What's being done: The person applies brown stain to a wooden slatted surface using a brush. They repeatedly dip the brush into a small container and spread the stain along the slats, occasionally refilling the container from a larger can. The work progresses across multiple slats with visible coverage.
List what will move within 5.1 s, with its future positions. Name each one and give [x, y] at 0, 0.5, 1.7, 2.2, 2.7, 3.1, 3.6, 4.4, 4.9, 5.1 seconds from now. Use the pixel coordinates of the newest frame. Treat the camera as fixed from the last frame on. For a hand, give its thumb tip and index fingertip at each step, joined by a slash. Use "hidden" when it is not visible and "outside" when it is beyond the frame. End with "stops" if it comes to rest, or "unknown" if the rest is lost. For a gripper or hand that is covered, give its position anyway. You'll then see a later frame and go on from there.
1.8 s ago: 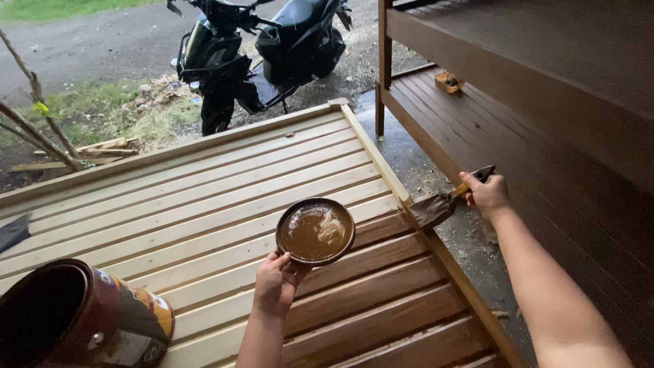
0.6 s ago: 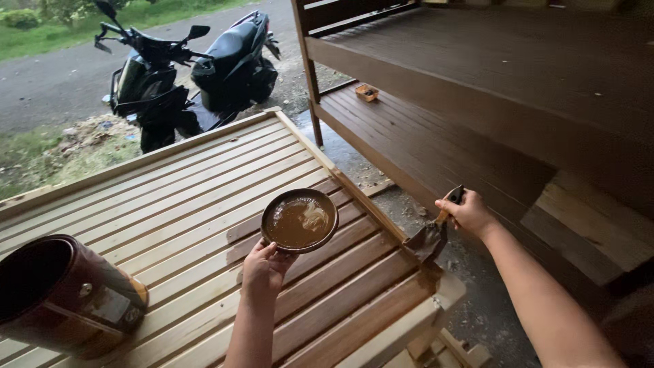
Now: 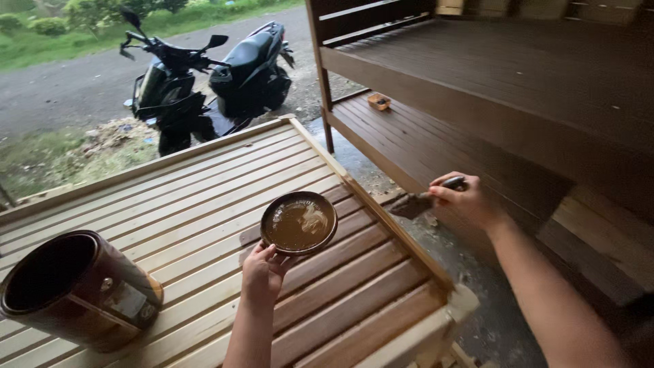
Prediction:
round paint can lid: [299, 224] [272, 222] [270, 222] [286, 223] [304, 234] [298, 237] [322, 236] [335, 253] [318, 256] [295, 265]
paintbrush with orange and black handle: [425, 197] [360, 176] [361, 182] [405, 216] [466, 261] [457, 232] [493, 282] [485, 274] [468, 283] [399, 248]
left hand: [270, 245]/[276, 234] [246, 246]/[251, 234] [244, 244]/[249, 231] [261, 245]/[265, 233] [274, 256]/[279, 243] [267, 257]/[273, 244] [290, 255]/[296, 245] [302, 275]/[306, 262] [286, 279]/[289, 263] [264, 287]/[269, 271]
right hand: [432, 190]/[432, 191] [362, 170]/[367, 169] [365, 174]/[369, 174] [412, 212]/[413, 215] [479, 253]/[477, 258] [469, 227]/[466, 233] [510, 273]/[507, 281] [492, 275]/[494, 283] [481, 258]/[478, 268] [425, 237]/[417, 242]

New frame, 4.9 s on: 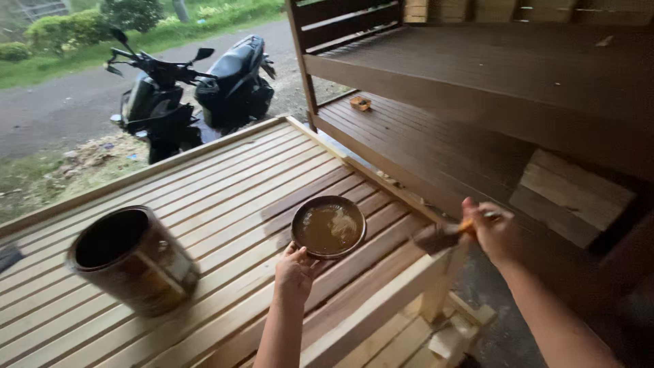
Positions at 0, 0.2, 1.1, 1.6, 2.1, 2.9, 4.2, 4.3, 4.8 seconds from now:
round paint can lid: [329, 227] [310, 236] [346, 239] [349, 238] [359, 237] [368, 237] [366, 235] stops
paintbrush with orange and black handle: [459, 230] [403, 201] [351, 213] [377, 236] [413, 222] [479, 257] [496, 236] [484, 234] [501, 232]
left hand: [303, 249]/[304, 236] [285, 257]/[287, 244] [318, 252]/[321, 241] [319, 250]/[324, 240] [329, 248]/[334, 237] [339, 250]/[344, 239] stops
right hand: [467, 207]/[465, 218] [423, 187]/[416, 194] [342, 214]/[356, 214] [378, 230]/[384, 235] [424, 215]/[424, 219] [483, 252]/[490, 259] [506, 238]/[508, 240] [496, 235]/[498, 239] [512, 231]/[514, 236]

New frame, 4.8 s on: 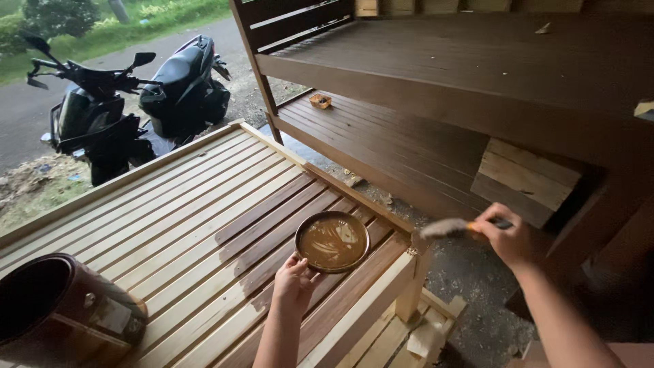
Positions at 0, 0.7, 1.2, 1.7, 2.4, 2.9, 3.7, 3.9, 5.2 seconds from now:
round paint can lid: [332, 241] [329, 240] [322, 240] [294, 249] [234, 278] [230, 276] [257, 262] [252, 267] [192, 298]
paintbrush with orange and black handle: [466, 226] [446, 221] [461, 220] [396, 232] [326, 300] [323, 307] [393, 231] [404, 217] [262, 361]
left hand: [306, 259]/[309, 248] [302, 261]/[304, 250] [294, 262]/[298, 250] [265, 275]/[269, 264] [203, 312]/[209, 296] [200, 310]/[205, 293] [230, 294]/[233, 279] [223, 299]/[228, 286] [155, 334]/[165, 317]
right hand: [477, 224]/[479, 229] [461, 216]/[462, 221] [470, 221]/[473, 226] [392, 221]/[395, 219] [300, 294]/[305, 297] [311, 278]/[316, 279] [389, 236]/[393, 226] [396, 224]/[403, 219] [261, 336]/[269, 336]

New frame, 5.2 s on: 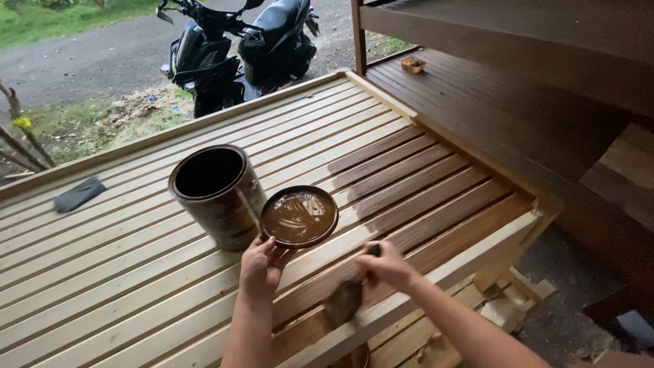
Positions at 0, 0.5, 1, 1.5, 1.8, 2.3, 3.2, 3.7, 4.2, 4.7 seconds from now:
round paint can lid: [299, 217] [343, 202] [354, 206] [342, 207] [328, 217] [290, 234] [238, 264] [230, 273] [194, 293] [276, 242]
paintbrush with orange and black handle: [356, 283] [468, 222] [509, 183] [508, 194] [488, 204] [379, 265] [362, 272] [339, 283] [255, 327] [375, 264]
left hand: [269, 238]/[276, 227] [317, 223]/[322, 212] [329, 228]/[332, 215] [316, 231]/[319, 219] [302, 241]/[306, 228] [262, 262]/[266, 246] [210, 297]/[213, 278] [203, 308]/[204, 287] [168, 332]/[170, 311] [251, 272]/[253, 257]
right hand: [357, 262]/[363, 264] [474, 204]/[480, 209] [516, 181]/[513, 180] [494, 186]/[495, 188] [478, 189]/[482, 191] [361, 248]/[363, 253] [353, 245]/[355, 250] [301, 268]/[314, 273] [241, 300]/[246, 310] [367, 235]/[369, 243]

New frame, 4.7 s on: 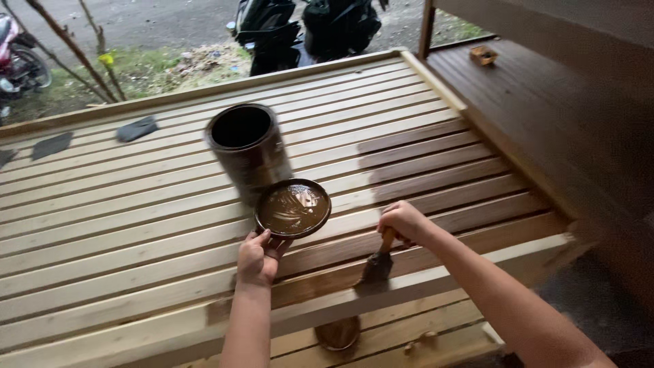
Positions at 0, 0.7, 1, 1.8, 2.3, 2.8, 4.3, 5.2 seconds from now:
round paint can lid: [293, 209] [357, 192] [361, 194] [377, 206] [378, 204] [390, 201] [404, 198] [409, 197]
paintbrush with orange and black handle: [383, 250] [531, 211] [557, 199] [469, 268] [464, 266] [588, 236] [479, 289] [585, 246]
left hand: [265, 230]/[270, 218] [331, 212]/[335, 199] [333, 213]/[339, 201] [344, 217]/[351, 207] [345, 215]/[351, 205] [357, 212]/[364, 204] [370, 208]/[378, 200] [375, 208]/[381, 198]
right hand: [382, 221]/[382, 229] [524, 187]/[523, 193] [554, 180]/[554, 187] [441, 269]/[456, 276] [477, 253]/[482, 258] [587, 224]/[595, 234] [483, 287]/[489, 294] [571, 252]/[576, 256]

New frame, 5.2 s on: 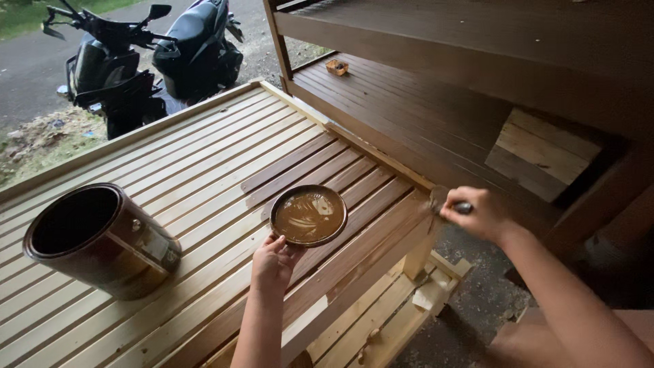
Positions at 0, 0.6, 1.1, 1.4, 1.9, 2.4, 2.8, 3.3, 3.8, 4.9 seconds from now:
round paint can lid: [309, 215] [310, 215] [309, 213] [314, 214] [340, 217] [349, 218] [339, 217] [340, 213] [341, 211] [335, 210]
paintbrush with orange and black handle: [450, 204] [455, 201] [458, 199] [449, 193] [365, 217] [411, 192] [441, 225] [454, 207] [448, 200] [440, 204]
left hand: [280, 238]/[284, 226] [282, 237]/[286, 225] [281, 235]/[285, 224] [287, 234]/[290, 221] [317, 233]/[317, 220] [323, 235]/[326, 224] [314, 234]/[317, 222] [314, 231]/[316, 220] [316, 230]/[319, 219] [310, 228]/[311, 216]
right hand: [443, 213]/[447, 214] [455, 195]/[461, 200] [454, 199]/[460, 202] [444, 188]/[450, 191] [361, 223]/[368, 224] [416, 187]/[420, 191] [443, 229]/[447, 228] [450, 207]/[457, 208] [450, 195]/[457, 197] [437, 206]/[442, 205]

